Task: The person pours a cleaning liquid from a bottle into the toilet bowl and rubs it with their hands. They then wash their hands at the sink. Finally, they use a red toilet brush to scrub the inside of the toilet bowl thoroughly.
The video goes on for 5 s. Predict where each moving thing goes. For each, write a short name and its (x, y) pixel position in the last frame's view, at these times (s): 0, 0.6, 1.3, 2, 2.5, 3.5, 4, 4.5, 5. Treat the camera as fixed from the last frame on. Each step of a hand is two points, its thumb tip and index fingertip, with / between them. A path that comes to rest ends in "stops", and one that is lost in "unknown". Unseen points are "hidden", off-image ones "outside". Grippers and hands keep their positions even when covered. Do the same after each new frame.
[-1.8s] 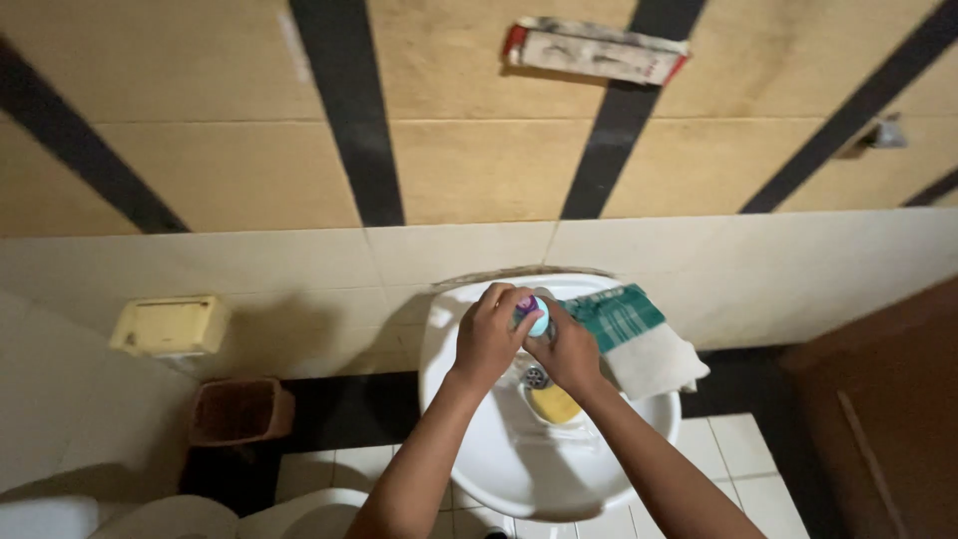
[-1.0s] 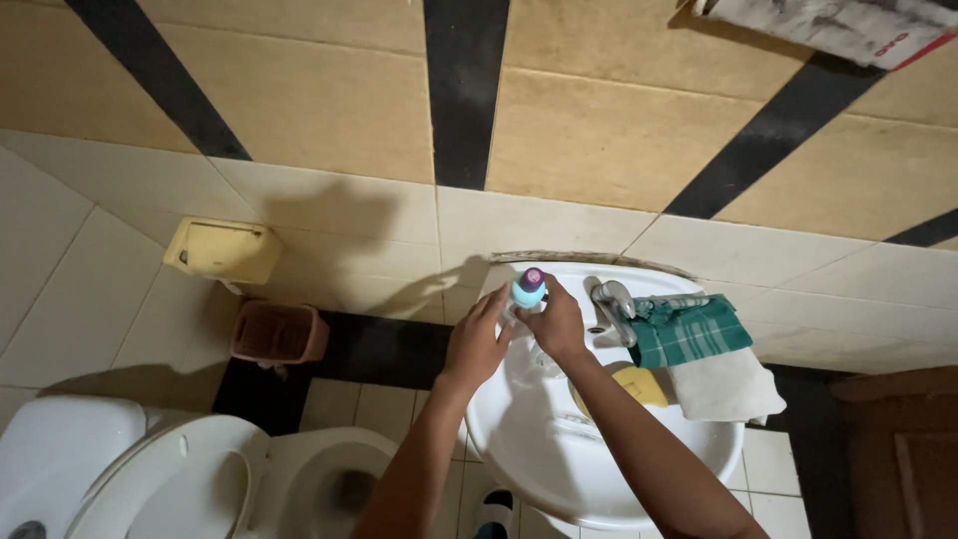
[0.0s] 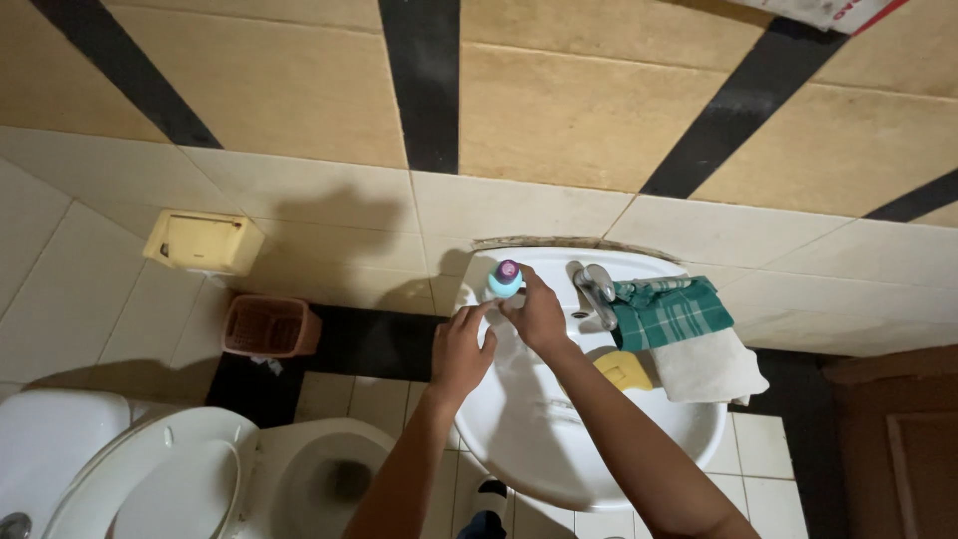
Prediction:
light blue bottle with purple cap: (504, 283) (477, 254) stops
left hand: (492, 331)/(490, 303) (503, 348)/(506, 324) (538, 352)/(533, 328) (544, 370)/(543, 342) (554, 383)/(557, 355) (596, 488)/(594, 445) outside/(715, 508) outside outside
right hand: (499, 305)/(511, 266) (518, 324)/(536, 279) (561, 373)/(565, 344) (566, 377)/(573, 351) (567, 385)/(574, 359) (618, 480)/(611, 453) outside/(729, 516) outside outside

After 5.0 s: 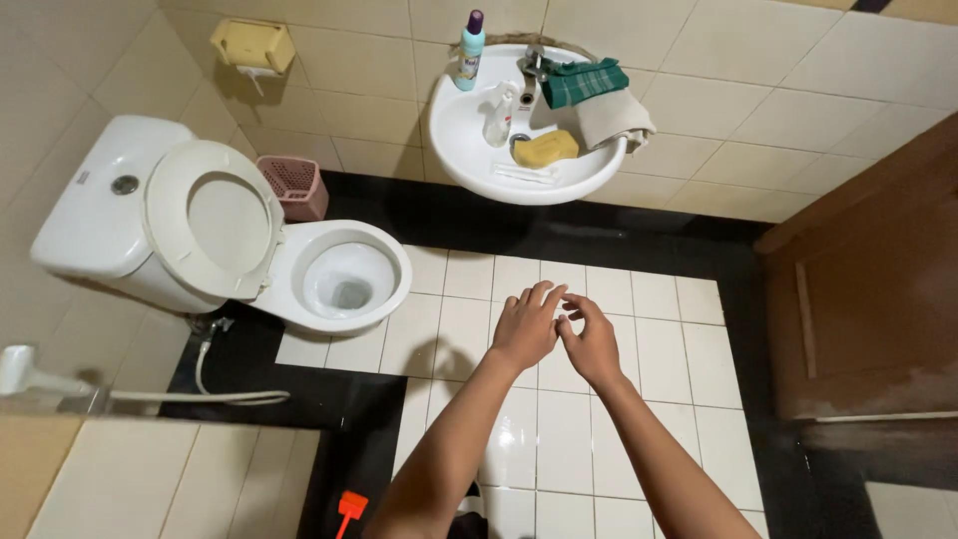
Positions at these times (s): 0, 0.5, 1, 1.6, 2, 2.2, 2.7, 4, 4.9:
red toilet brush: (344, 524) (344, 524) (344, 524) (344, 524) (344, 524) (344, 524) (344, 524) (419, 501) (386, 355)
left hand: (552, 323)/(560, 287) (548, 442)/(553, 403) (545, 484)/(546, 447) (466, 489)/(462, 457) (467, 503)/(462, 473) (467, 510)/(462, 480) (444, 532)/(437, 508) (442, 503)/(432, 481) (411, 368)/(395, 352)
right hand: (560, 318)/(563, 295) (559, 445)/(562, 421) (552, 481)/(554, 460) (467, 481)/(468, 462) (472, 500)/(472, 480) (472, 508)/(471, 489) (445, 532)/(438, 519) outside/(456, 502) (433, 392)/(435, 381)

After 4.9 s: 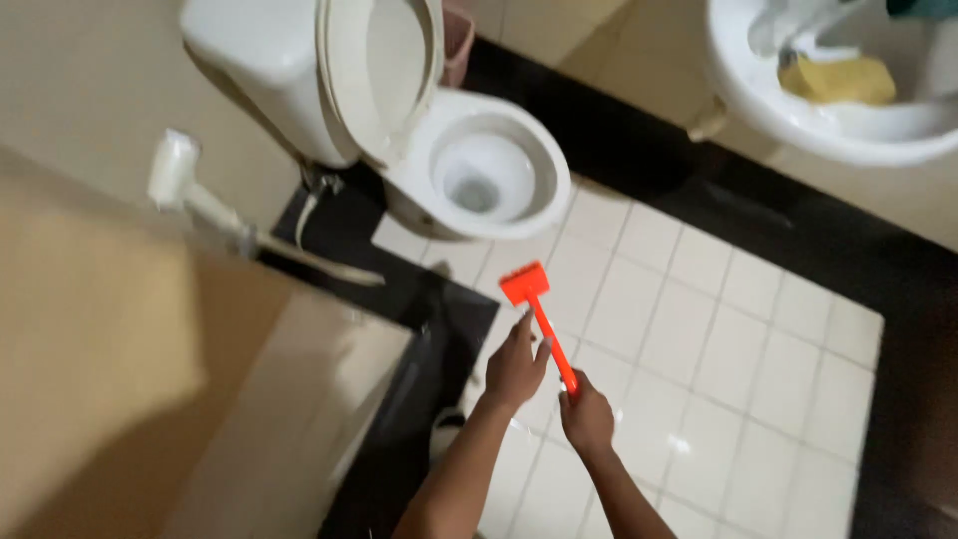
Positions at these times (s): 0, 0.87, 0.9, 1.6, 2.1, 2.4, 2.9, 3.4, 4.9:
red toilet brush: (545, 326) (558, 137) (553, 142) (459, 126) (454, 155) (467, 165) (460, 167) (456, 163) (472, 150)
left hand: (549, 344)/(528, 309) (521, 248)/(506, 232) (519, 245)/(503, 229) (482, 205)/(471, 186) (479, 198)/(469, 182) (474, 195)/(463, 176) (470, 194)/(458, 175) (469, 191)/(458, 185) (464, 190)/(461, 183)
right hand: (561, 383)/(567, 367) (577, 269)/(575, 261) (575, 269)/(574, 262) (506, 206)/(506, 190) (498, 203)/(498, 189) (525, 193)/(516, 176) (500, 200)/(486, 189) (492, 197)/(476, 182) (501, 169)/(481, 153)

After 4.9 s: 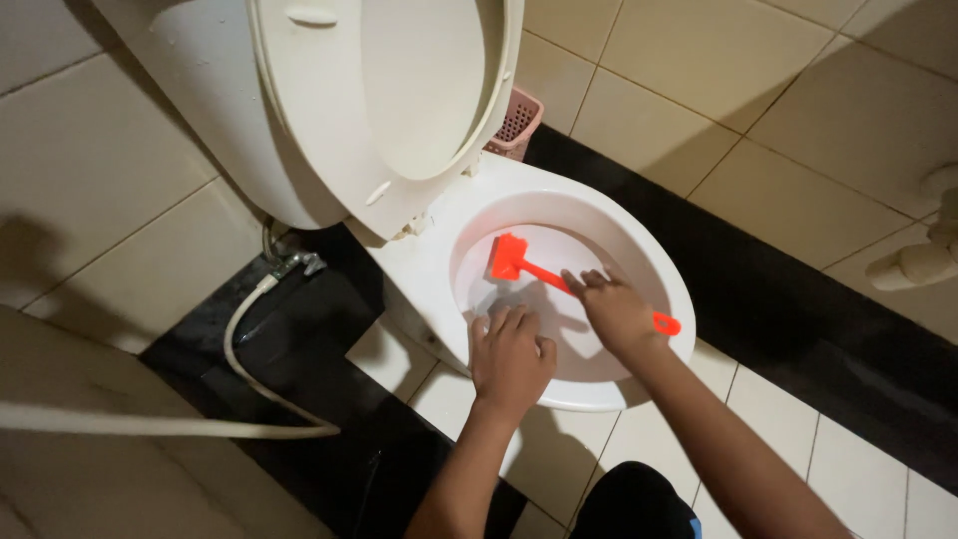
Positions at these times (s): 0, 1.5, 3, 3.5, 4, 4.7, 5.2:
red toilet brush: (572, 286) (668, 311) (602, 314) (618, 321) (619, 316) (646, 308) (610, 284)
right hand: (594, 300)/(566, 270) (687, 320)/(656, 313) (616, 334)/(588, 311) (626, 340)/(600, 307) (629, 330)/(623, 314) (652, 313)/(664, 321) (617, 294)/(629, 289)

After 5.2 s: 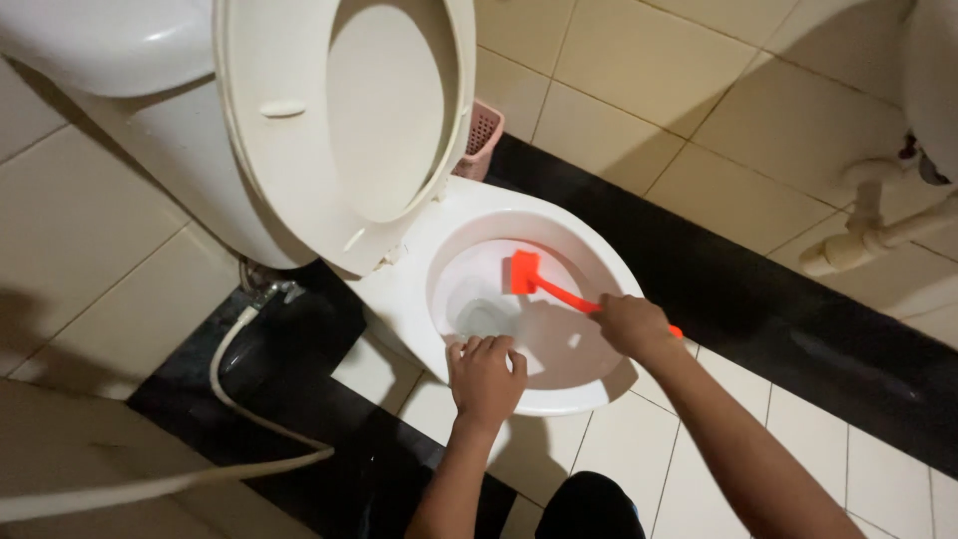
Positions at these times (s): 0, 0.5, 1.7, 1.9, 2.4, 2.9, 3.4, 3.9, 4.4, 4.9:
red toilet brush: (587, 307) (554, 319) (545, 334) (579, 343) (559, 337) (548, 325) (571, 324) (598, 325) (558, 327) (596, 329)
right hand: (593, 317)/(606, 312) (553, 328)/(573, 329) (540, 340)/(558, 345) (581, 352)/(588, 352) (566, 349)/(563, 344) (553, 332)/(569, 330) (570, 329)/(587, 329) (589, 330)/(612, 332) (552, 332)/(572, 330) (594, 335)/(614, 338)

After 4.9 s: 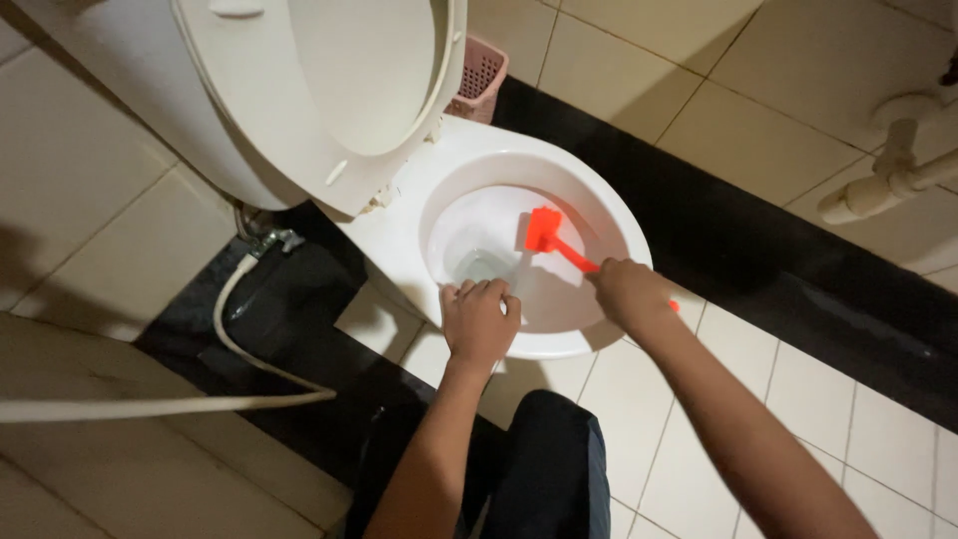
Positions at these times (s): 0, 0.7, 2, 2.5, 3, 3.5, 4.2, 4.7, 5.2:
red toilet brush: (594, 271) (586, 263) (523, 293) (552, 260) (609, 302) (611, 293) (571, 290) (545, 290) (573, 253)
right hand: (591, 276)/(612, 280) (582, 271)/(605, 273) (539, 305)/(554, 296) (549, 269)/(566, 263) (604, 307)/(626, 313) (610, 285)/(633, 311) (582, 281)/(601, 311) (555, 291)/(571, 309) (568, 262)/(588, 258)

